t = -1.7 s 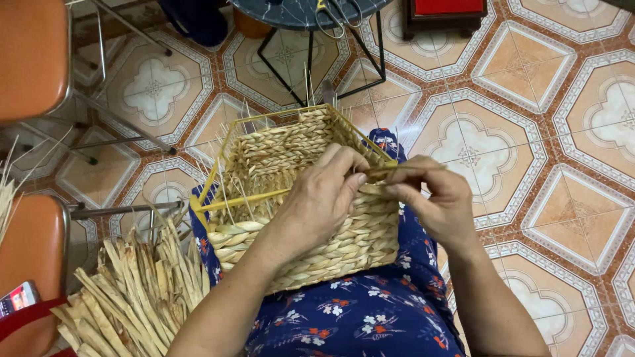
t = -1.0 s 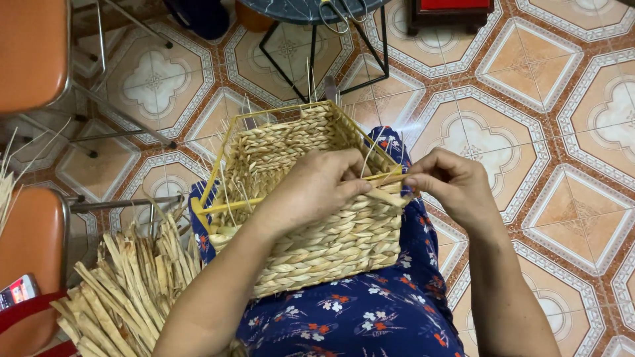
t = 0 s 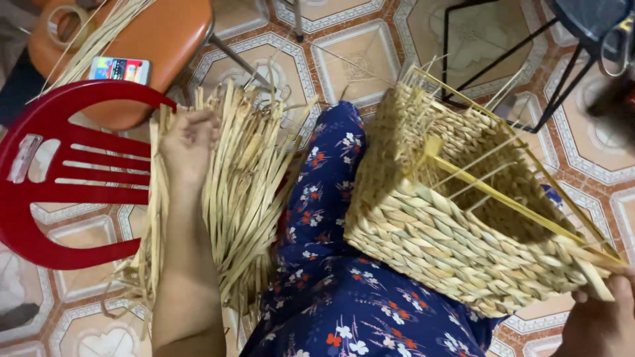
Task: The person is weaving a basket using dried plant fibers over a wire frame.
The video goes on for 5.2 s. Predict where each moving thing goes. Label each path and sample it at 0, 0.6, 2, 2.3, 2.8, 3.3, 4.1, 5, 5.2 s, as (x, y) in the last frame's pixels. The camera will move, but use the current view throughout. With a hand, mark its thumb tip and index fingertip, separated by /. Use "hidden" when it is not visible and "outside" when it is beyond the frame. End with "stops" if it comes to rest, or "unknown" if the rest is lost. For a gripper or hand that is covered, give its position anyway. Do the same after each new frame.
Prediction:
woven basket on yellow wire frame: (466, 203) hidden (578, 239) (567, 234) (561, 230) (570, 234) stops
dried fiber strand with bent tip: hidden hidden hidden hidden hidden (626, 318) outside outside outside
left hand: (213, 124)/(212, 115) (249, 137)/(252, 133) (624, 292)/outside (587, 283)/(618, 285) (575, 292)/(599, 293) (605, 282)/(621, 275) (584, 301)/(618, 299) (578, 303)/(622, 314) (578, 305)/(620, 314)

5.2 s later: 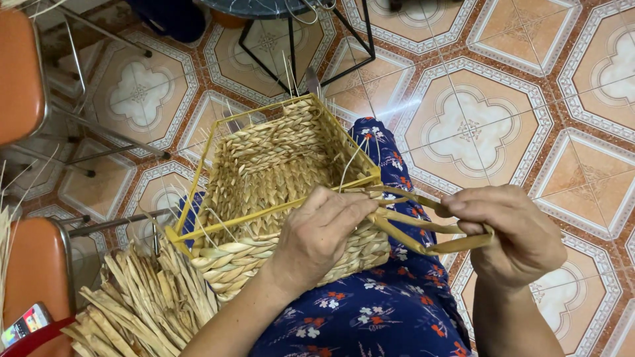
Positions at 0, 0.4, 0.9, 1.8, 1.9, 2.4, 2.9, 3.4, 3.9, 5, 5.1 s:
woven basket on yellow wire frame: (283, 195) (284, 196) (283, 197) (286, 197) (287, 198) (287, 197) (285, 203) (285, 204) (284, 204) (284, 208) (281, 212)
long dried fiber strand: (432, 226) (423, 225) (406, 228) (401, 233) (400, 234) (405, 228) (416, 229) (420, 220) (419, 223) (398, 191) (423, 197)
dried fiber strand with bent tip: (461, 243) (443, 247) (412, 210) (407, 214) (402, 212) (385, 191) (426, 146) (440, 140) (414, 147) (414, 147) (395, 159)
left hand: (359, 217)/(373, 202) (358, 217)/(373, 203) (352, 214)/(369, 194) (361, 217)/(372, 198) (360, 216)/(372, 193) (374, 220)/(373, 186) (341, 194)/(331, 155) (358, 190)/(346, 182) (355, 181)/(355, 178) (362, 201)/(353, 198) (352, 206)/(345, 176)
right hand: (469, 219)/(466, 204) (433, 216)/(436, 202) (394, 178)/(384, 173) (380, 180)/(373, 183) (381, 176)/(375, 178) (392, 144)/(390, 152) (489, 112)/(477, 118) (517, 98)/(505, 100) (502, 134)/(491, 146) (401, 194)/(393, 177) (417, 160)/(408, 149)

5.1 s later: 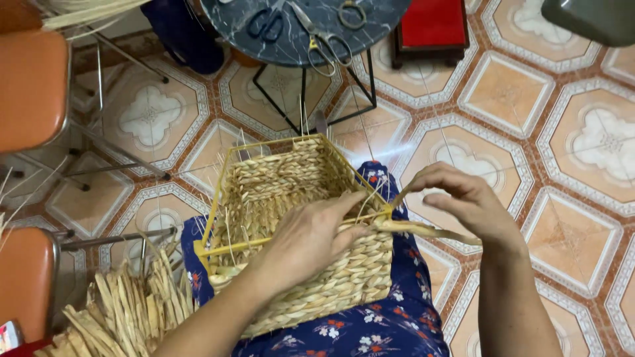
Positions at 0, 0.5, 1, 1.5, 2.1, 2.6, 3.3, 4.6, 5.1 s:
woven basket on yellow wire frame: (296, 233) (281, 215) (281, 213) (286, 224) (287, 238) (283, 240) (291, 230) stops
gold-handled metal scissors: (319, 42) (302, 33) (323, 55) (483, 126) (426, 228) (403, 220) (432, 208) (365, 269) (362, 258)
long dried fiber strand: (429, 231) (401, 217) (401, 217) (401, 217) (401, 217) (401, 217) (401, 217) (387, 226) (404, 232)
dried fiber strand with bent tip: (405, 193) (399, 176) stops
left hand: (365, 233)/(358, 205) (319, 219)/(314, 221) (317, 212)/(312, 214) (334, 203)/(332, 187) (376, 198)/(369, 192) (374, 200)/(368, 193) (334, 167)/(317, 135) (362, 224)/(353, 217) (354, 216)/(350, 205)
right hand: (422, 197)/(414, 186) (327, 65)/(327, 42) (332, 71)/(337, 52) (465, 177)/(485, 132) (444, 258)/(433, 199) (422, 244)/(407, 188) (444, 230)/(440, 187) (389, 281)/(373, 244) (386, 273)/(370, 233)

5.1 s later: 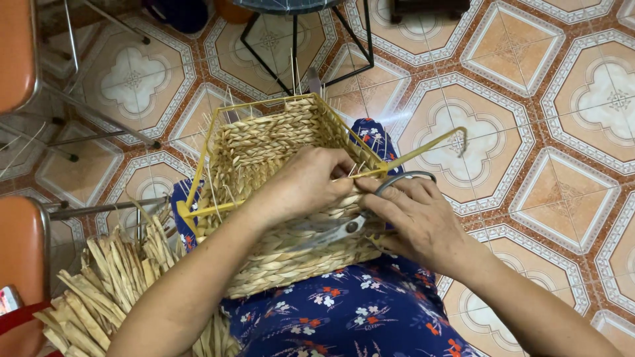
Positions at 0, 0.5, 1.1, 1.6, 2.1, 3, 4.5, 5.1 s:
woven basket on yellow wire frame: (285, 194) (279, 186) (275, 177) (281, 169) (286, 170) (287, 172) (286, 175) (285, 177)
gold-handled metal scissors: (357, 220) (449, 112) (345, 9) outside outside stops
long dried fiber strand: (396, 194) (413, 196) (371, 161) (385, 145) (407, 166) (430, 169) (403, 182) (465, 157)
left hand: (350, 181)/(347, 171) (360, 166)/(357, 167) (351, 161)/(356, 159) (353, 165)/(361, 161) (358, 175)/(363, 162) (356, 184)/(357, 170) (363, 191)/(356, 174) (354, 173)/(372, 156)
right hand: (382, 238)/(366, 198) (422, 138)/(442, 106) (347, 17)/outside unknown

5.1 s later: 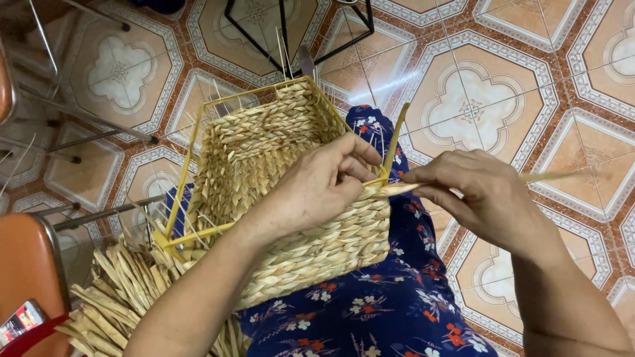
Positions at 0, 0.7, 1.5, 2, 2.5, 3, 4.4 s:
woven basket on yellow wire frame: (278, 193) (233, 219) (271, 166) (234, 178) (219, 192) stops
long dried fiber strand: (476, 181) (299, 106) (281, 169) (232, 161) (239, 144) (215, 123) (207, 166)
dried fiber strand with bent tip: (396, 139) hidden hidden hidden (202, 238) (247, 214) (276, 198)
left hand: (352, 183)/(371, 160) (281, 161)/(277, 134) (163, 208)/(148, 185) (162, 210)/(152, 203) (159, 208)/(149, 204) (159, 209)/(153, 201) (174, 207)/(165, 191)
right hand: (413, 193)/(408, 177) (387, 149)/(384, 136) (388, 151)/(400, 124) (315, 179)/(307, 154) (267, 309)/(270, 308) (177, 186)/(173, 172) (202, 187)/(193, 182)

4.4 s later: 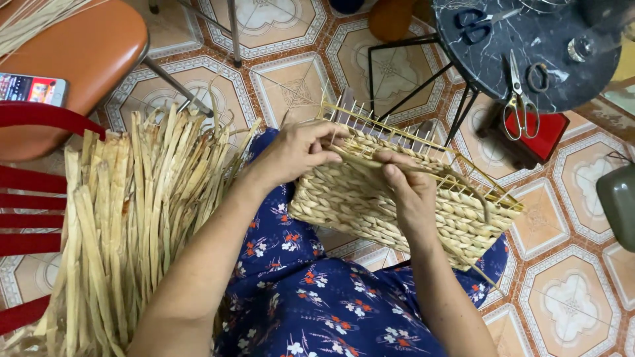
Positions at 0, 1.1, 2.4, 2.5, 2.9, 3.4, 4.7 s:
woven basket on yellow wire frame: (402, 190) (405, 192) (413, 192) (413, 191) (415, 192) (415, 192) (422, 189)
long dried fiber strand: (417, 169) (381, 157) (483, 217) (476, 184) (475, 188) (497, 172) (479, 236)
dried fiber strand with bent tip: (437, 238) (378, 224) (377, 174) (375, 172) (368, 167) (359, 160) (382, 195)
left hand: (339, 152)/(347, 135) (345, 153)/(352, 143) (359, 155)/(355, 147) (356, 149)/(351, 143) (352, 146)/(350, 141) (353, 143)/(354, 137) (367, 160)/(366, 145)
right hand: (385, 169)/(379, 158) (386, 171)/(395, 146) (393, 190)/(391, 175) (389, 191)/(388, 179) (382, 181)/(381, 162) (362, 175)/(367, 159) (410, 193)/(424, 192)

